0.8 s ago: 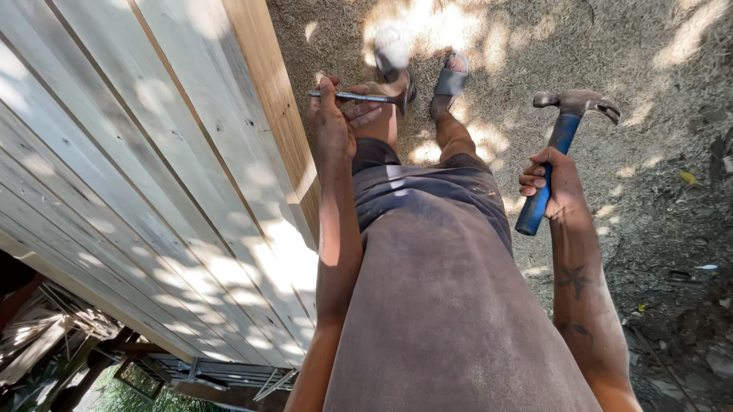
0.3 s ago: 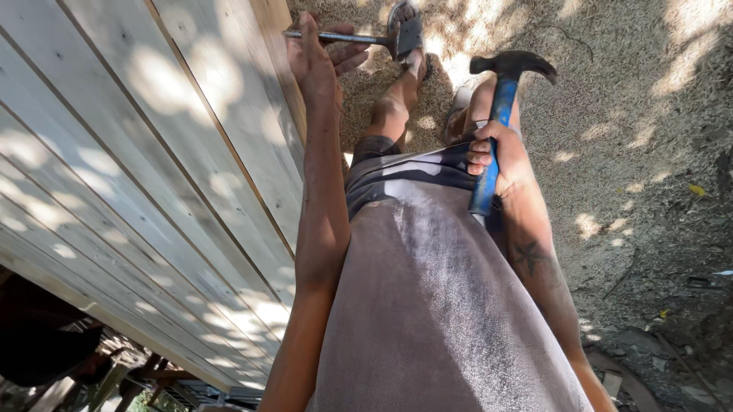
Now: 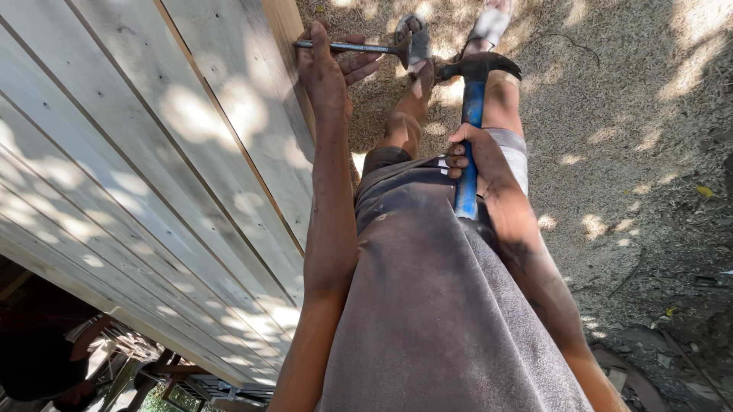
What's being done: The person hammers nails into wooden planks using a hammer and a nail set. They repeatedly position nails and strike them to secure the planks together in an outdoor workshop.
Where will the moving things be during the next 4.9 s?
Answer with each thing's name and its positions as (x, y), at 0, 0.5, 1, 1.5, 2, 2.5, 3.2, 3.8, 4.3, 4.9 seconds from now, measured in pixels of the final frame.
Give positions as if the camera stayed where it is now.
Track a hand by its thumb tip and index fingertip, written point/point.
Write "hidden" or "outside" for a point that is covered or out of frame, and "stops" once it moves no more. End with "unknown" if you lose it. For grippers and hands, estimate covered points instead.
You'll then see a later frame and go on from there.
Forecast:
blue-handled claw hammer: (472, 119) (507, 101) (518, 88) (459, 96) (546, 110) (528, 115) (538, 79) (601, 30) outside outside
metal nail set with flared head: (353, 47) (352, 46) (350, 44) (351, 42) (358, 47) (350, 42) (353, 42) outside outside outside
left hand: (317, 30)/(322, 21) (313, 34)/(318, 24) (310, 32)/(319, 25) (313, 30)/(322, 23) (321, 30)/(328, 26) (316, 29)/(320, 19) (312, 22)/(324, 23) outside outside outside
right hand: (453, 138)/(464, 141) (486, 119)/(496, 122) (499, 107)/(514, 112) (457, 117)/(474, 129) (523, 125)/(538, 135) (512, 131)/(527, 139) (510, 101)/(523, 108) (573, 42)/(586, 50) outside outside

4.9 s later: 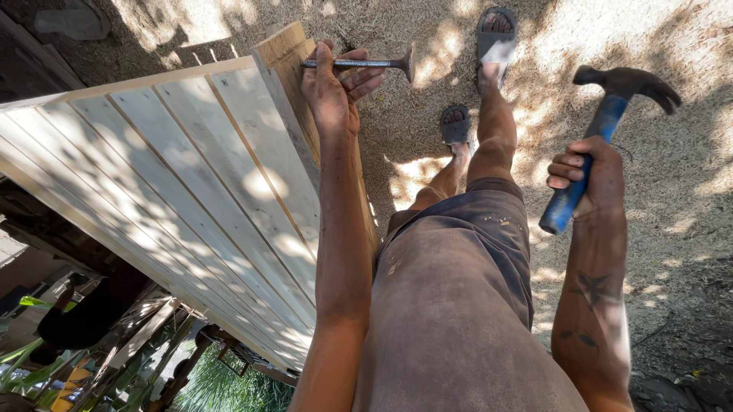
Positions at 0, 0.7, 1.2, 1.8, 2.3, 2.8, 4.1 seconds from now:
blue-handled claw hammer: (598, 135) (522, 115) (539, 139) (580, 131) (444, 125) (643, 143) (659, 108)
right hand: (580, 148)/(590, 159) (491, 141)/(506, 147) (518, 151)/(531, 158) (555, 149)/(571, 160) (440, 146)/(454, 153) (616, 146)/(630, 156) (626, 111)/(632, 128)

